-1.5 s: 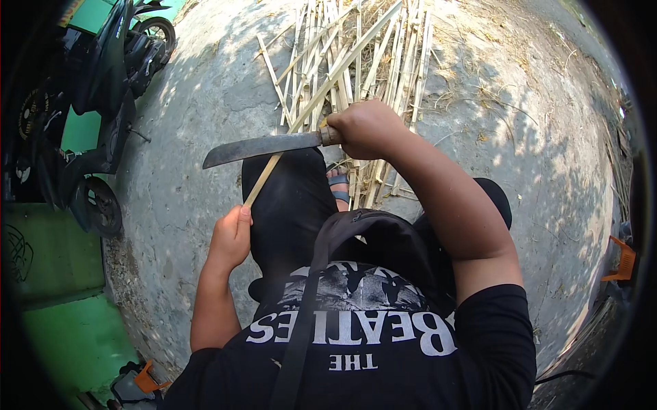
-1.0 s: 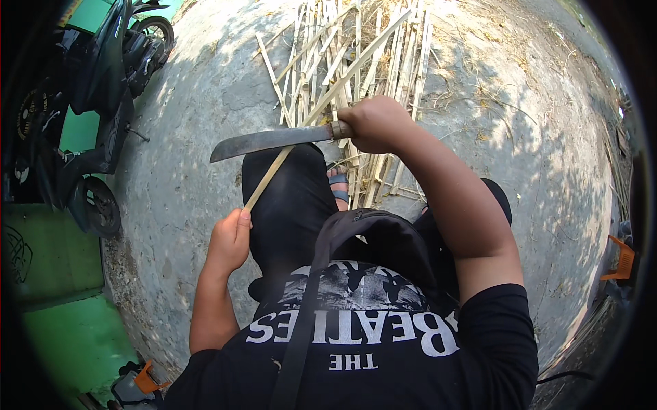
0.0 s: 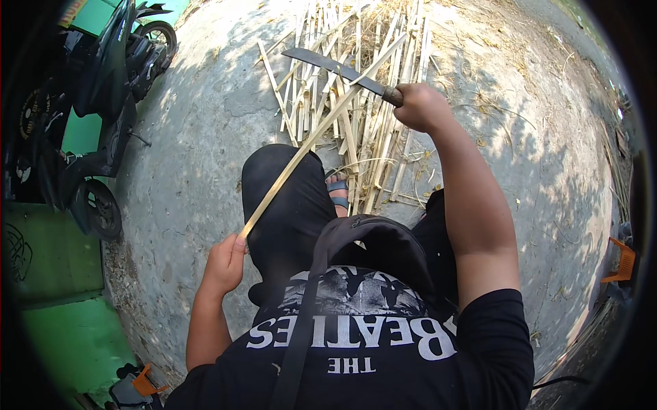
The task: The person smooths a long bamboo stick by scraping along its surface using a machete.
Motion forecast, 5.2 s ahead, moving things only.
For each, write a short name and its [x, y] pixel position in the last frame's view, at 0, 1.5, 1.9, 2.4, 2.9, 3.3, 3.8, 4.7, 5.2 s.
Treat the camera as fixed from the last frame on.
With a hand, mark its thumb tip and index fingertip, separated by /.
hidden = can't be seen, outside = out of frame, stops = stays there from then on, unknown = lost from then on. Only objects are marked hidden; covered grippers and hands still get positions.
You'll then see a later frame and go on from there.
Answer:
machete with wooden handle: [351, 74] [377, 69] [306, 125] [352, 59] [404, 40] [393, 33] [447, 44] [305, 101] [310, 95]
long thin bamboo stick: [315, 135] [298, 141] [320, 120] [298, 124] [305, 144] [308, 132] [289, 125] [324, 85] [331, 86]
left hand: [241, 236]/[242, 252] [212, 236]/[205, 253] [234, 214]/[227, 230] [220, 234]/[215, 249] [212, 231]/[204, 247] [214, 227]/[208, 244] [190, 240]/[187, 255] [301, 175]/[286, 177] [312, 179]/[291, 175]
right hand: [403, 107]/[401, 101] [421, 103]/[418, 99] [373, 128]/[369, 122] [386, 114]/[382, 110] [439, 89]/[439, 82] [419, 93]/[416, 90] [451, 89]/[455, 87] [376, 113]/[377, 109] [384, 118]/[378, 112]

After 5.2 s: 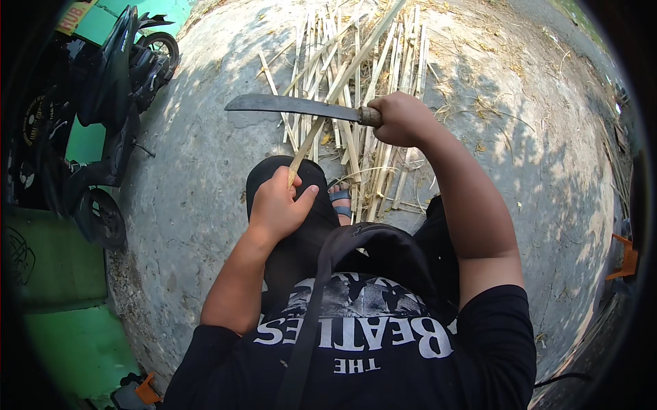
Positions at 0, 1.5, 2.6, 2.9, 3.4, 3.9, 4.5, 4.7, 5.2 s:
machete with wooden handle: [311, 108] [299, 126] [320, 130] [374, 91] [357, 90] [366, 118] [427, 62] [442, 53] [372, 100]
long thin bamboo stick: [331, 98] [332, 103] [369, 78] [381, 102] [367, 73] [401, 87] [372, 102] [359, 101] [357, 115]
left hand: [314, 189]/[294, 186] [314, 187]/[295, 187] [305, 165]/[297, 178] [307, 163]/[297, 172] [299, 157]/[293, 166] [307, 158]/[298, 165] [284, 181]/[277, 189] [276, 194]/[269, 204] [280, 186]/[274, 196]
right hand: [383, 128]/[377, 122] [373, 126]/[371, 122] [376, 149]/[394, 135] [413, 138]/[431, 128] [401, 139]/[418, 129] [413, 147]/[435, 138] [444, 108]/[459, 114] [455, 97]/[467, 111] [409, 131]/[426, 131]

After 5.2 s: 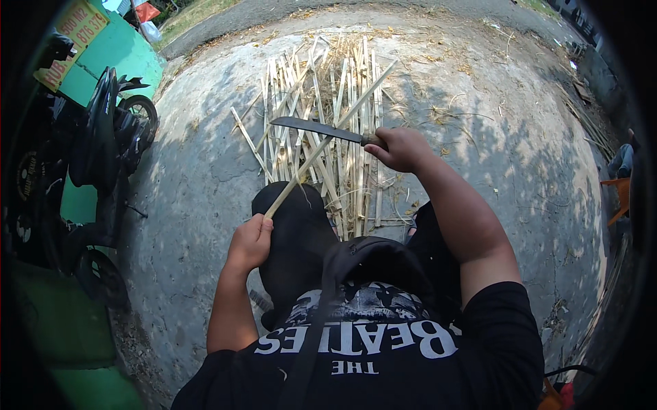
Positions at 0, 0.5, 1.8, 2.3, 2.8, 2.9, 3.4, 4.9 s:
machete with wooden handle: [332, 131] [372, 83] [318, 136] [353, 112] [362, 92] [337, 111] [322, 104] [315, 115]
long thin bamboo stick: [321, 147] [322, 140] [318, 134] [324, 145] [324, 140] [325, 133] [312, 146] [309, 167]
left hand: [268, 219]/[264, 229] [266, 222]/[262, 233] [259, 217]/[262, 232] [267, 222]/[269, 237] [265, 221]/[267, 236] [265, 220]/[267, 236] [279, 211]/[283, 230] [272, 253]/[277, 275]
right hand: [368, 150]/[383, 146] [388, 119]/[403, 125] [351, 158]/[369, 150] [376, 135]/[394, 137] [385, 121]/[401, 126] [372, 140]/[389, 137] [367, 141]/[383, 133] [360, 144]/[381, 135]

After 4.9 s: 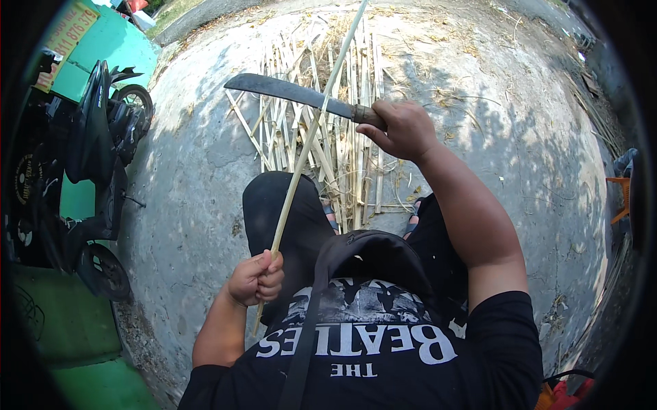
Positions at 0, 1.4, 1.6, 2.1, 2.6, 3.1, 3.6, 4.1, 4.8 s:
machete with wooden handle: [310, 97] [318, 84] [291, 179] [316, 118] [306, 154] [333, 101] [321, 121] [339, 109] [335, 103]
long thin bamboo stick: [304, 154] [297, 149] [297, 154] [286, 175] [319, 166] [298, 165] [308, 171] [313, 169] [291, 161]
left hand: [265, 246]/[270, 269] [255, 248]/[258, 271] [256, 244]/[259, 267] [246, 266]/[256, 283] [268, 244]/[265, 260] [254, 261]/[257, 278] [255, 263]/[256, 279] [255, 265]/[257, 284] [238, 267]/[241, 279]
right hand: [360, 129]/[384, 119] [379, 113]/[387, 112] [353, 148]/[364, 146] [376, 129]/[380, 126] [374, 150]/[376, 147] [390, 132]/[389, 127] [381, 131]/[386, 131] [388, 139]/[388, 133] [388, 125]/[393, 121]

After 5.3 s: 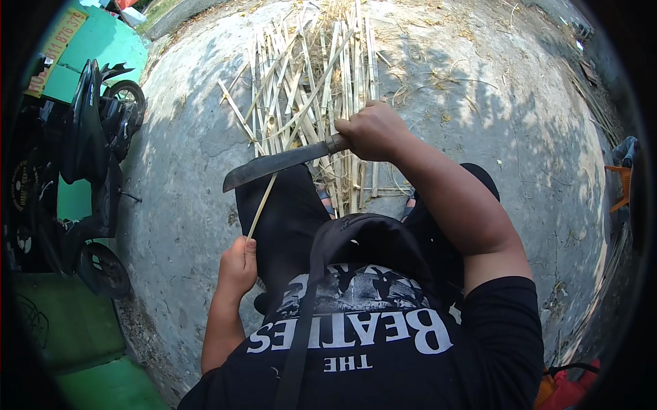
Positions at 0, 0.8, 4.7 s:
machete with wooden handle: [287, 159] [323, 90] [315, 106]
long thin bamboo stick: [283, 156] [308, 143] [294, 173]
right hand: [353, 131]/[357, 130] [378, 111]/[382, 106] [373, 117]/[378, 111]

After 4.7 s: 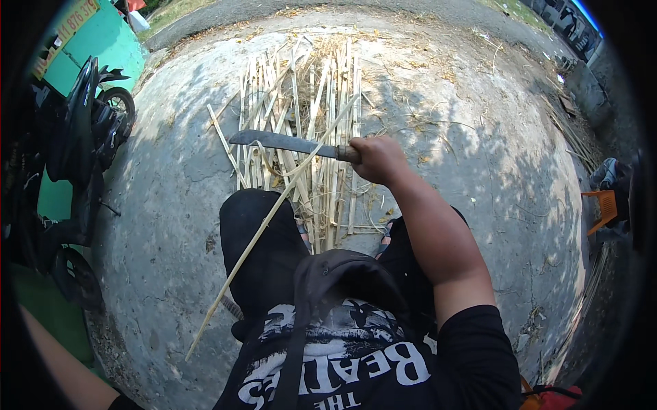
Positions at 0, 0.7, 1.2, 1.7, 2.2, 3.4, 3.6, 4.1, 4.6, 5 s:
machete with wooden handle: [300, 146] [297, 151] [316, 134] [311, 124] [322, 120] [278, 180] [336, 107] [278, 160] [331, 109] [333, 112]
long thin bamboo stick: [275, 208] [277, 201] [271, 206] [286, 189] [288, 193] [272, 185] [278, 188] [276, 182] [266, 180] [263, 185]
right hand: [353, 159]/[358, 153] [351, 163]/[353, 157] [370, 154]/[368, 149] [369, 148]/[369, 144] [377, 143]/[380, 141] [350, 167]/[348, 164] [378, 140]/[377, 137] [338, 171]/[340, 167] [371, 149]/[372, 144] [369, 151]/[372, 145]

